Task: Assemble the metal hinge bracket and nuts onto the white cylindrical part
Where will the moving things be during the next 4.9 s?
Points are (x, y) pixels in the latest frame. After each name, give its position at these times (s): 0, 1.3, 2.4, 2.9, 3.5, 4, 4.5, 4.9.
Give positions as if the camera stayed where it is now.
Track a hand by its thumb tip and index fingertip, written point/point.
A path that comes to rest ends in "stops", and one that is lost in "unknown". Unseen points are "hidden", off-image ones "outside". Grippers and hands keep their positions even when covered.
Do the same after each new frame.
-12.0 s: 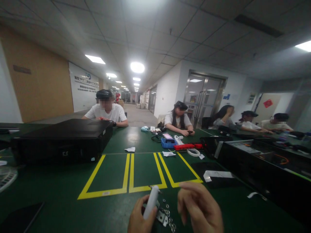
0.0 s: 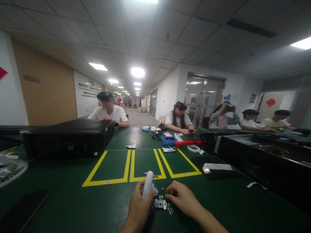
white cylindrical part: (148, 185) (150, 186) (156, 190) (156, 192) (156, 192) (156, 192) (156, 192) (151, 187)
small metal nut: hidden (166, 200) (163, 182) (163, 184) (163, 183) (163, 182) (163, 184) hidden
left hand: (153, 189)/(148, 184) (155, 191)/(152, 185) (159, 195)/(161, 188) (162, 198)/(162, 192) (161, 198)/(162, 191) (161, 197)/(162, 191) (161, 198)/(162, 193) (157, 190)/(156, 192)
right hand: (168, 195)/(167, 194) (170, 201)/(169, 202) (165, 184)/(162, 183) (165, 186)/(162, 184) (165, 186)/(163, 185) (164, 187)/(161, 183) (163, 186)/(160, 181) (172, 206)/(168, 204)

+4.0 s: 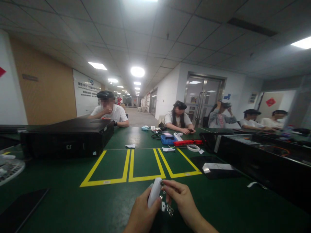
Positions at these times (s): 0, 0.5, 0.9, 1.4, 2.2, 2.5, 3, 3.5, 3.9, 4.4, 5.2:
white cylindrical part: (155, 192) (155, 193) (150, 188) (152, 190) (152, 190) (152, 190) (153, 190) (154, 192) (154, 192) (154, 191) (150, 188)
small metal nut: hidden hidden (168, 206) (170, 205) (172, 205) (169, 197) (164, 184) (163, 183) (162, 183) (160, 181) hidden
left hand: (160, 198)/(161, 191) (160, 199)/(161, 194) (156, 191)/(155, 192) (157, 194)/(157, 192) (158, 195)/(157, 192) (158, 195)/(157, 191) (159, 196)/(159, 192) (159, 197)/(159, 192) (160, 198)/(161, 192) (160, 197)/(160, 192) (156, 191)/(155, 191)
right hand: (163, 187)/(160, 183) (162, 186)/(159, 181) (171, 207)/(167, 204) (172, 205)/(170, 205) (176, 207)/(172, 206) (177, 204)/(172, 206) (165, 184)/(164, 187) (165, 183)/(164, 185) (165, 185)/(159, 183) (164, 187)/(159, 179) (173, 218)/(169, 214)

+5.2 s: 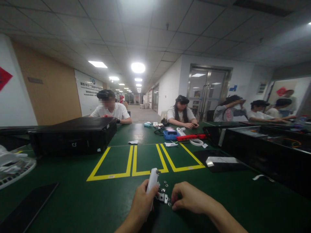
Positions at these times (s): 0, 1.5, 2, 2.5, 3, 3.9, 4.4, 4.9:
small metal nut: (172, 207) (163, 175) (163, 175) (164, 175) hidden hidden hidden hidden
left hand: (158, 184)/(157, 184) (161, 189)/(161, 187) (161, 189)/(161, 185) (162, 190)/(162, 184) (157, 184)/(156, 184) (158, 192)/(158, 186) (159, 190)/(159, 186) (160, 189)/(160, 185)
right hand: (176, 209)/(172, 205) (167, 179)/(162, 178) (165, 179)/(162, 175) (164, 180)/(164, 178) (173, 194)/(170, 189) (175, 207)/(171, 208) (183, 206)/(179, 206) (177, 209)/(174, 210)

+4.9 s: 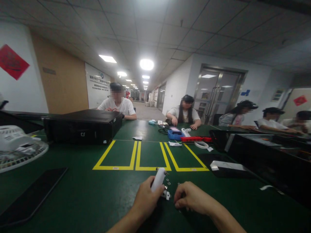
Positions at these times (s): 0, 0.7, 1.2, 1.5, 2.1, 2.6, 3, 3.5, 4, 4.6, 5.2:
small metal nut: (175, 205) (173, 180) (168, 174) (168, 174) (166, 173) hidden hidden hidden hidden hidden hidden
small metal nut: hidden hidden hidden hidden hidden (169, 198) (169, 197) (168, 173) (169, 172) (167, 175) hidden
left hand: (163, 186)/(162, 182) (164, 187)/(163, 181) (164, 187)/(164, 181) (164, 186)/(164, 181) (164, 185)/(163, 182) (162, 184)/(161, 182) (163, 186)/(162, 183) (165, 186)/(163, 181) (166, 189)/(166, 185) (167, 191)/(167, 189) (163, 182)/(161, 182)
right hand: (178, 207)/(175, 207) (172, 178)/(174, 181) (171, 177)/(168, 177) (170, 177)/(170, 177) (168, 176)/(166, 171) (173, 199)/(169, 196) (172, 194)/(171, 193) (170, 174)/(169, 176) (171, 174)/(168, 174) (166, 177)/(162, 174) (174, 194)/(170, 180)

